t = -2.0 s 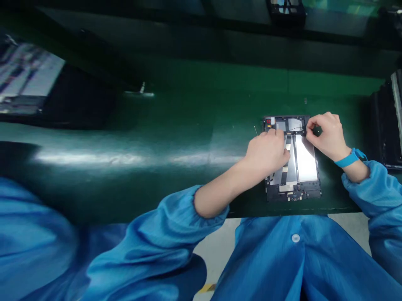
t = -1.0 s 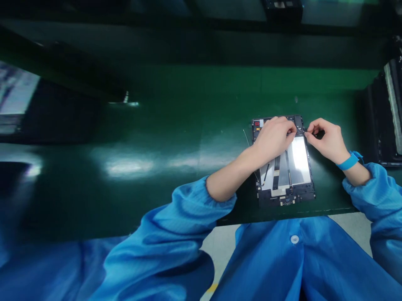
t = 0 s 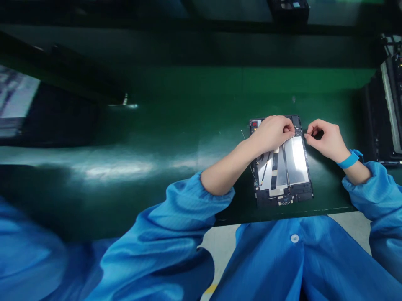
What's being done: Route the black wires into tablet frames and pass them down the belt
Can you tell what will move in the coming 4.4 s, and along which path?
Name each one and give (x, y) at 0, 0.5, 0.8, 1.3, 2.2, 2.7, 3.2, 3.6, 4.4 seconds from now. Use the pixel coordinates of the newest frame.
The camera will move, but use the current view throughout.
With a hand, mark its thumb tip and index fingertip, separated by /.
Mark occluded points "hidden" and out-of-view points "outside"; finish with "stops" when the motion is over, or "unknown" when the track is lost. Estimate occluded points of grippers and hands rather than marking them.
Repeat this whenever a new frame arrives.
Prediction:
right hand: (308, 136)/(308, 136) (308, 137)/(308, 137) (308, 137)/(308, 137) (307, 136)/(308, 137) (307, 136)/(308, 137) (307, 136)/(308, 136) (307, 136)/(308, 135) (307, 136)/(308, 135) (296, 128)/(299, 123)

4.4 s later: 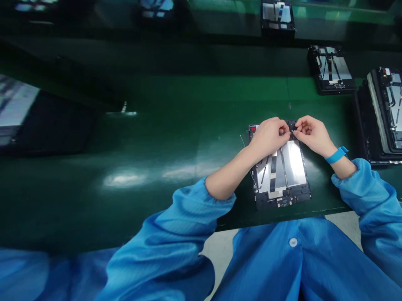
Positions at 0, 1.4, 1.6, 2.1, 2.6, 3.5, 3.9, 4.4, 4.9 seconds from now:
left hand: (285, 133)/(287, 137) (283, 132)/(285, 135) (253, 133)/(258, 129) (240, 173)/(246, 163) (260, 181)/(251, 163) (256, 169)/(244, 164) (253, 162)/(244, 155) (252, 159)/(242, 148) (254, 148)/(240, 142)
right hand: (292, 133)/(295, 128) (291, 138)/(295, 132) (294, 137)/(293, 132) (254, 176)/(251, 180) (257, 164)/(255, 169) (255, 154)/(252, 159) (255, 145)/(250, 149) (256, 141)/(249, 140) (260, 138)/(253, 136)

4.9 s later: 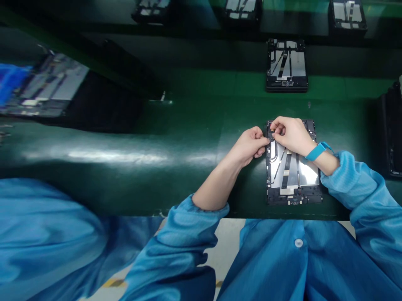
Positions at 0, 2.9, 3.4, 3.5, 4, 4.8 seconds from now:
open tablet frame: (293, 162) outside outside outside outside hidden
open tablet frame: (286, 64) hidden hidden hidden (289, 162) (291, 162)

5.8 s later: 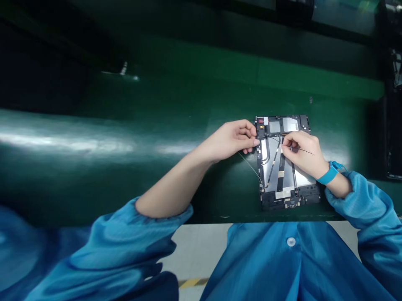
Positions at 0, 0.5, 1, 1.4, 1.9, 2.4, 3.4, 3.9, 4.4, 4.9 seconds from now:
left hand: (261, 146)/(254, 137) (258, 138)/(256, 139) (262, 133)/(258, 134) (277, 150)/(275, 141) (292, 135)/(293, 136) (295, 132)/(294, 136) (295, 126)/(297, 131) (271, 123)/(272, 117) (246, 168)/(255, 165) (249, 158)/(244, 125)
right hand: (286, 145)/(284, 150) (287, 146)/(285, 149) (298, 135)/(300, 135) (301, 137)/(297, 138) (308, 132)/(313, 131) (307, 134)/(314, 132) (302, 133)/(307, 127) (303, 132)/(309, 125) (305, 131)/(308, 125) (273, 169)/(269, 174)

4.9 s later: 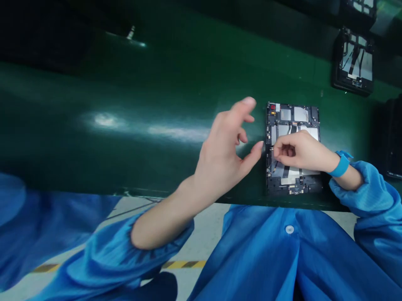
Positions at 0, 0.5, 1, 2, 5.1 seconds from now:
open tablet frame: (354, 63) (354, 63) (354, 63) (354, 63) (292, 145)
left hand: (260, 143)/(259, 109) (269, 165)/(265, 137) (268, 152)/(262, 138) (265, 138)/(258, 122) (266, 164)/(259, 162)
right hand: (279, 157)/(276, 161) (274, 139)/(270, 146) (271, 137)/(269, 142) (274, 119)/(270, 120) (369, 133)/(338, 149)

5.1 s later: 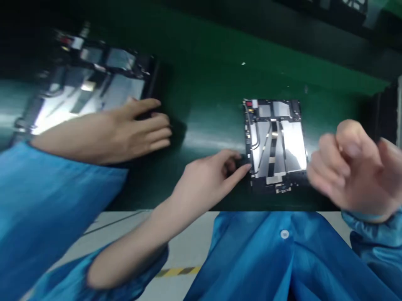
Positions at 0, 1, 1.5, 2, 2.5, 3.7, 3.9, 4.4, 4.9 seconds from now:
left hand: (249, 167)/(242, 165) (240, 114)/(234, 112) (249, 129)/(245, 118) (249, 126)/(246, 121) (249, 117)/(248, 124) (287, 118)/(287, 123) (286, 119)/(287, 123) (294, 117)/(292, 120) (289, 114)/(289, 119)
right hand: (344, 131)/(317, 149) (279, 114)/(273, 112) (277, 132)/(274, 132) (278, 133)/(274, 133) (284, 122)/(285, 120) (297, 122)/(302, 119) (297, 122)/(303, 119) (294, 113)/(305, 111) (293, 120)/(298, 113)

